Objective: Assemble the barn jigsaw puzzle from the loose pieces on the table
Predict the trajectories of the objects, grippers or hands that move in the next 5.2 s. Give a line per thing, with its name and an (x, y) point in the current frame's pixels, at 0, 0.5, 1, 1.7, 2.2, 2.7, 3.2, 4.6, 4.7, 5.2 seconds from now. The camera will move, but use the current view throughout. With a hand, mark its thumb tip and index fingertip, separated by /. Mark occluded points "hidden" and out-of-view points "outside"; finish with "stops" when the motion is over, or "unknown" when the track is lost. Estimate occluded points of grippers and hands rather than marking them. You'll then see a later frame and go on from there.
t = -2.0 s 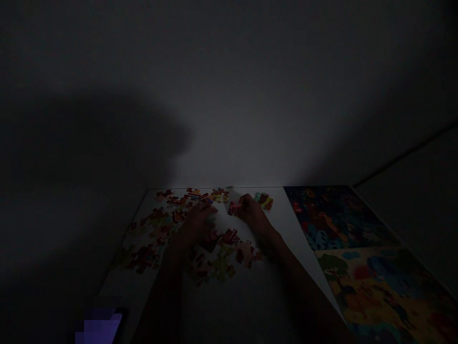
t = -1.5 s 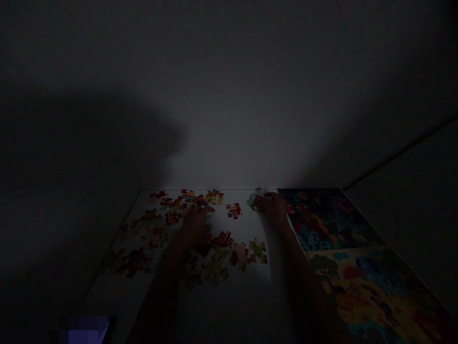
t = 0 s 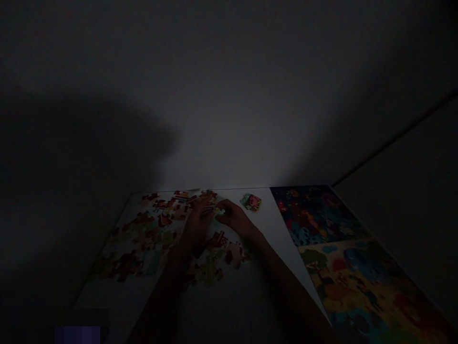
pale green puzzle piece: (218, 212) (247, 195) (256, 196) (250, 197) (248, 201) (248, 201) (248, 201) hidden hidden hidden
yellow patterned puzzle piece: (209, 197) (208, 200) (215, 208) (222, 214) (214, 217) (218, 215) (259, 195) (251, 200) stops
left hand: (210, 212)/(211, 197) (210, 216)/(216, 208) (208, 218)/(219, 209) (217, 219)/(220, 209) (215, 221)/(219, 204) (210, 212)/(213, 201) stops
right hand: (217, 218)/(216, 208) (252, 194)/(260, 192) (261, 198)/(261, 190) (255, 200)/(258, 198) (218, 217)/(215, 209) (223, 216)/(219, 210) (263, 196)/(266, 189) (243, 203)/(242, 202) (238, 216)/(236, 213) (240, 224)/(241, 216)

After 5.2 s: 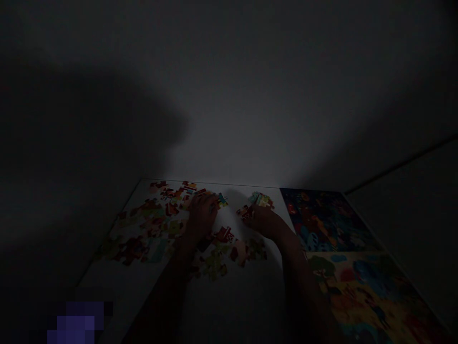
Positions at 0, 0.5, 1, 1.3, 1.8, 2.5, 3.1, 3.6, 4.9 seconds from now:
red and peach puzzle piece: (244, 213) (241, 213) (241, 216) (246, 217) (265, 202) stops
red puzzle piece with white stripes: (225, 235) (225, 235) (225, 235) (225, 235) (225, 235) (226, 234) (224, 222) (222, 221) hidden
left hand: (214, 205)/(219, 198) (215, 204)/(219, 198) (215, 205)/(219, 199) (215, 205)/(220, 199) (218, 207)/(220, 205) (222, 228)/(223, 217) (221, 216)/(224, 213) (204, 203)/(213, 198) (207, 197)/(208, 195)
right hand: (248, 222)/(249, 214) (247, 220)/(245, 212) (244, 225)/(246, 213) (249, 214)/(248, 212) (272, 194)/(273, 192) (267, 195)/(266, 194) (238, 220)/(237, 215) (229, 230)/(227, 217) (212, 238)/(210, 230)

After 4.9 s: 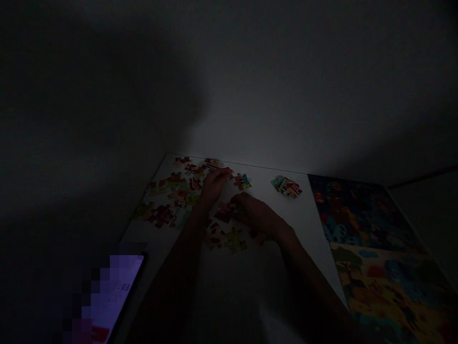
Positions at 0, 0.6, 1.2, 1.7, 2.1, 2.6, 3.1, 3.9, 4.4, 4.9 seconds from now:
dark red puzzle piece: (225, 212) (225, 214) (272, 180) (296, 183) (299, 187) (293, 189) (291, 191) (291, 191) hidden hidden
yellow-green puzzle piece: hidden hidden hidden hidden hidden hidden (204, 222) (218, 212) (273, 177) (296, 185)
left hand: (229, 175)/(231, 174) (225, 173)/(226, 171) (218, 175)/(222, 172) (213, 177)/(219, 173) (212, 176)/(218, 173) (206, 174)/(211, 172) (190, 175)/(196, 173) (193, 176)/(199, 173) (199, 176)/(205, 173) (202, 176)/(208, 173)
right hand: (233, 214)/(231, 207) (223, 218)/(229, 207) (275, 176)/(277, 179) (299, 180)/(305, 182) (299, 184)/(304, 188) (291, 181)/(297, 191) (205, 222)/(209, 213) (218, 207)/(220, 211) (277, 176)/(278, 173) (304, 179)/(306, 176)

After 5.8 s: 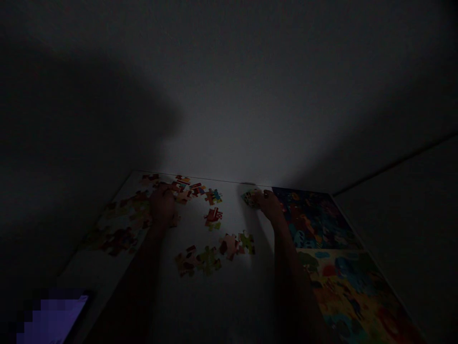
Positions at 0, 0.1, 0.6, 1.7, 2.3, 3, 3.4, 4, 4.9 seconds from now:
orange striped puzzle piece: (182, 180) (182, 180) (182, 180) (182, 180) (182, 180) (182, 180) (179, 189) (174, 199) hidden
left hand: (170, 194)/(178, 190) (170, 194)/(178, 190) (174, 194)/(180, 191) (167, 192)/(173, 189) (172, 194)/(176, 185) (185, 196)/(175, 184) (188, 206)/(183, 192) (192, 253)/(187, 232) (194, 251)/(192, 233)
right hand: (256, 193)/(258, 194) (256, 192)/(259, 191) (237, 193)/(235, 190) (222, 208)/(221, 207) (221, 207)/(220, 206) (219, 206)/(220, 203) (219, 208)/(218, 204) (221, 222)/(220, 211) unknown

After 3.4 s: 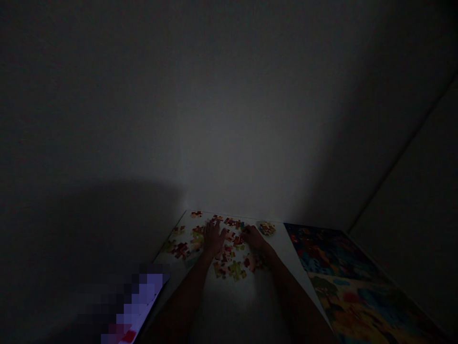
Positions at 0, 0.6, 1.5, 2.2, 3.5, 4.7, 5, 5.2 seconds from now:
orange striped puzzle piece: (217, 219) (215, 222) hidden (270, 223) stops
green and red puzzle piece: hidden (200, 242) (200, 242) (200, 242) hidden (202, 246) (212, 237) (240, 223)
left hand: (222, 231)/(218, 222) (225, 263)/(221, 249) stops

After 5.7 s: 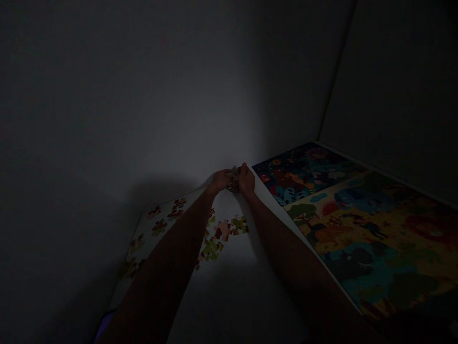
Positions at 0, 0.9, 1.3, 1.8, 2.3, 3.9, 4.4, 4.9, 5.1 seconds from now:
mint green puzzle piece: (163, 272) (162, 275) (167, 274) (167, 275) (165, 261) (230, 184) (229, 186) stops
mustard and red puzzle piece: (159, 227) (159, 227) (159, 227) (159, 227) (159, 227) (159, 227) (158, 229) (168, 224) (170, 227)
left hand: (233, 176)/(235, 174) (175, 290)/(179, 273) (185, 294)/(192, 280) (190, 300)/(197, 288) (187, 298)/(196, 287) (174, 252)/(163, 241) (163, 230)/(156, 228) (179, 225)/(171, 220) (197, 221)/(190, 212)
right hand: (244, 162)/(237, 171) (239, 166)/(239, 172) (207, 184)/(211, 182) (177, 279)/(166, 261) (177, 268)/(172, 251) (236, 176)/(240, 176) unknown

